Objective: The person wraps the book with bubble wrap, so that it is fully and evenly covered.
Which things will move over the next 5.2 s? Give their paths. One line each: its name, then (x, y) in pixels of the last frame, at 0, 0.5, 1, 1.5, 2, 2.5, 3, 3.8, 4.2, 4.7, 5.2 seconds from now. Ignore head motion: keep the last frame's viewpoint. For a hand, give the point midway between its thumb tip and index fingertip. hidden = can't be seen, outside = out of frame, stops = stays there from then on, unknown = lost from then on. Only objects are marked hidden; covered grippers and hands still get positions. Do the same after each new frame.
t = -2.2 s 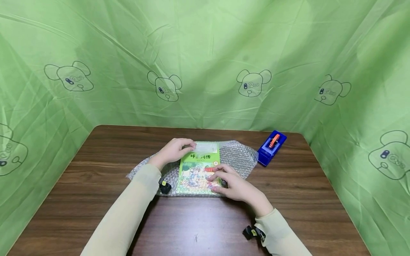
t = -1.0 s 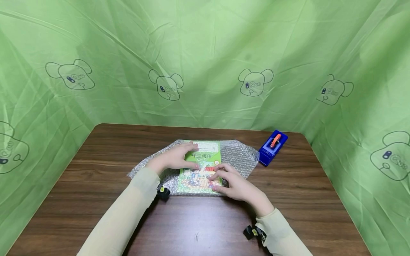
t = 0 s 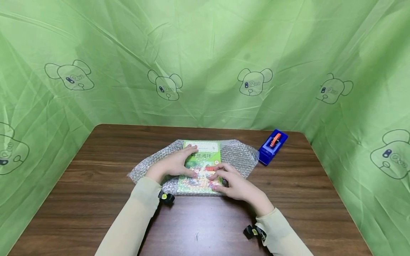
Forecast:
right hand: (211, 187) (210, 187) (210, 187) (210, 187) (210, 186) (214, 184) (217, 180) (246, 167) (256, 170) (254, 168) (252, 167)

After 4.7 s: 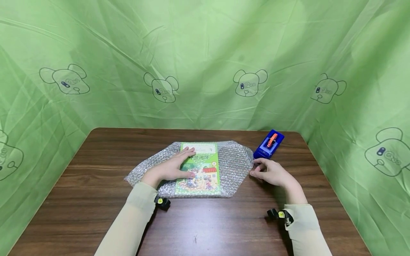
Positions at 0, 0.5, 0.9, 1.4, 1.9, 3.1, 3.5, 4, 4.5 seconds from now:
right hand: (252, 168) (250, 168) (243, 167) (242, 165) (241, 163) (240, 164) (238, 161) (233, 159) (227, 160)

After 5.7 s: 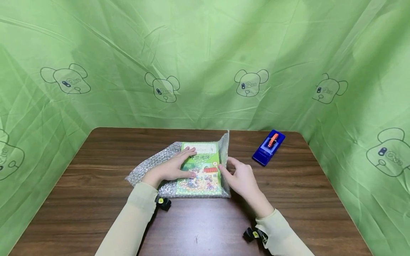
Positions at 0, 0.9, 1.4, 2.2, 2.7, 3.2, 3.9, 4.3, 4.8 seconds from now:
right hand: (220, 164) (205, 165) (202, 168) (203, 164) (200, 166) (200, 165) (204, 165) (210, 171) (208, 169)

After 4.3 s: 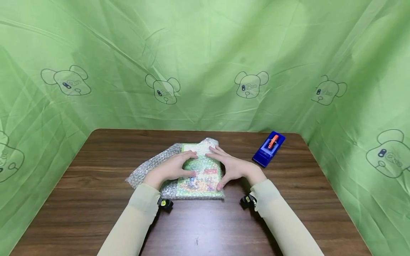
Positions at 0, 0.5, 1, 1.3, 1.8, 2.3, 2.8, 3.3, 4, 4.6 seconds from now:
left hand: (196, 166) (196, 166) (196, 167) (196, 166) (195, 166) (169, 152) (146, 151) (138, 157) (140, 168) (143, 165)

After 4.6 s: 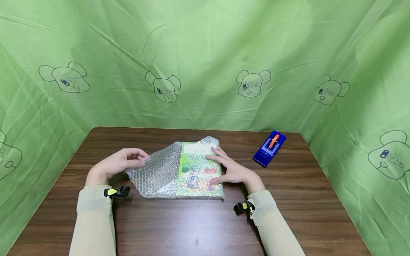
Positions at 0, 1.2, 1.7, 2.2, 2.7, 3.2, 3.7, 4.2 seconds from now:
clear bubble wrap sheet: (182, 171) (190, 170) (194, 170) (197, 170) stops
left hand: (143, 163) (162, 158) (169, 154) (179, 154) (194, 153) (203, 160) (206, 166) (208, 170)

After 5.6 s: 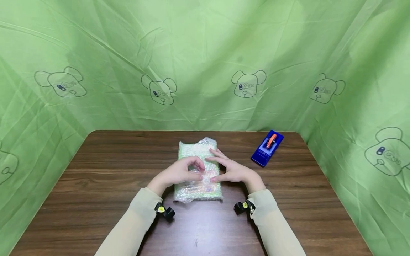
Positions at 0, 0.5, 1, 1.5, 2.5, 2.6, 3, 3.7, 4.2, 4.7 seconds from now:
left hand: (201, 175) (192, 171) (193, 173) stops

